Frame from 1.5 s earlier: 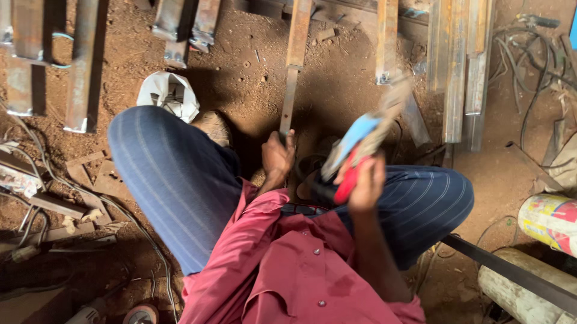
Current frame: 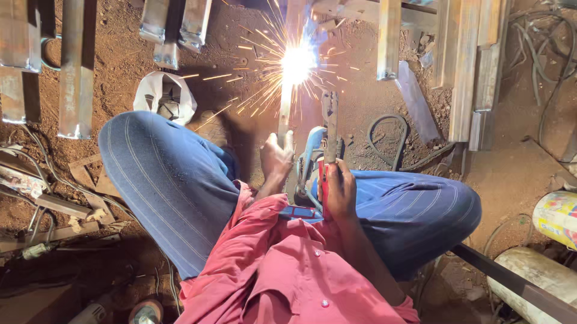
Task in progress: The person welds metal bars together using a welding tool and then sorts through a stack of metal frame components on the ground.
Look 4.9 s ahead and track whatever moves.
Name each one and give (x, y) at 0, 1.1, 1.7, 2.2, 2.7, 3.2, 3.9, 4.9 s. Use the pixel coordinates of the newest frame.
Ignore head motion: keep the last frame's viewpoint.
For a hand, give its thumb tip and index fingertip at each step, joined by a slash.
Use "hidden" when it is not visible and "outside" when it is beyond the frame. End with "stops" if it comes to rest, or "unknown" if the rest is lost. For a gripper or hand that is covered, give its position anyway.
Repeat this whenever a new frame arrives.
red and blue welding electrode holder: (327, 151) (317, 143) (315, 145) (321, 142) (316, 139) (314, 140) (363, 136) (373, 132)
flat metal strip with holes: (285, 110) (286, 103) (286, 103) (286, 103) (285, 98) hidden hidden (272, 152)
left hand: (290, 132)/(282, 142) (291, 131)/(280, 144) (290, 131)/(284, 142) (289, 131)/(282, 140) (282, 136)/(281, 139) (288, 130)/(280, 139) (282, 119)/(258, 113) (304, 15)/(285, 12)
right hand: (332, 166)/(322, 167) (322, 162)/(314, 161) (320, 159)/(311, 161) (326, 159)/(317, 156) (322, 160)/(314, 158) (323, 158)/(314, 156) (369, 153)/(350, 143) (374, 150)/(354, 143)

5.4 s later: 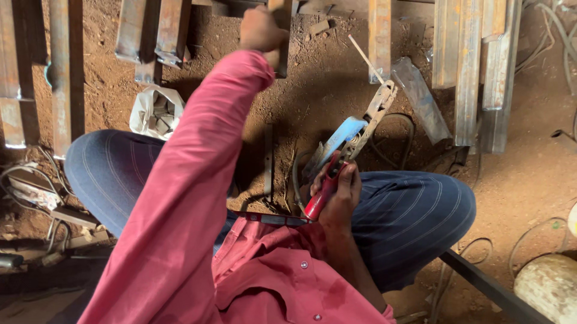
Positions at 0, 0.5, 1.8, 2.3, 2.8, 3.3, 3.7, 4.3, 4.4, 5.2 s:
red and blue welding electrode holder: (352, 146) (321, 155) (312, 159) stops
rusty square metal tube: (279, 38) (255, 44) stops
left hand: (285, 36)/(273, 34) (221, 10)/(208, 20) (150, 12)/(138, 13) (161, 13)/(128, 10) (149, 20)/outside (156, 19)/(131, 1) (157, 8)/(138, 5) (152, 17)/(133, 19) (153, 16)/(133, 22) (154, 17)/(132, 14)
right hand: (353, 166)/(335, 156) (325, 175)/(309, 173) (314, 177)/(303, 176) (313, 177)/(304, 180) (317, 176)/(306, 174) (314, 178)/(302, 177) (314, 186)/(305, 177) (316, 180)/(305, 178) stops

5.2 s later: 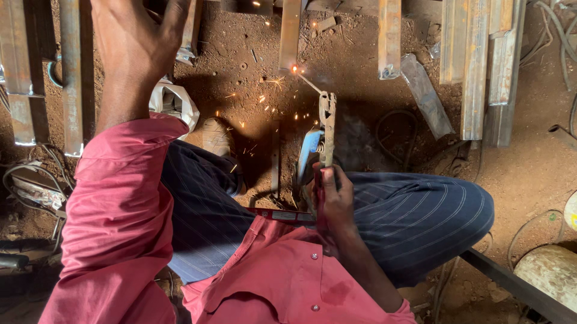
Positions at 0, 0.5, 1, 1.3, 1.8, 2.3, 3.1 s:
left hand: (178, 1)/outside (169, 3)/(151, 2) outside outside outside/(157, 1) outside/(153, 8) outside/(160, 8)

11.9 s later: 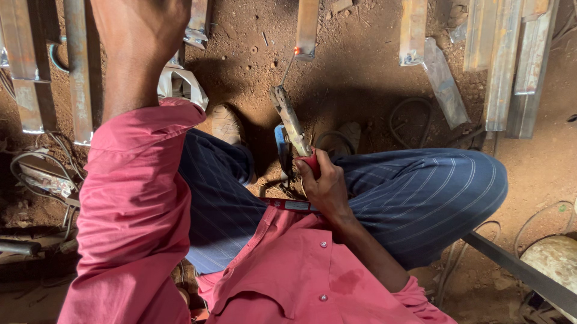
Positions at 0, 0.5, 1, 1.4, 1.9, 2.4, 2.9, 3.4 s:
red and blue welding electrode holder: (296, 140) (295, 139) (373, 129) (394, 136) (404, 138) (407, 133) (402, 133) (395, 131)
rusty square metal tube: (307, 24) (307, 24) (307, 24) (307, 24) (307, 24) (305, 23) (330, 13) (330, 13)
right hand: (297, 160)/(307, 156) (298, 162)/(308, 150) (369, 154)/(354, 140) (400, 157)/(367, 158) (410, 158)/(385, 153) (410, 156)/(383, 150) (407, 153)/(383, 141) (399, 151)/(377, 137)

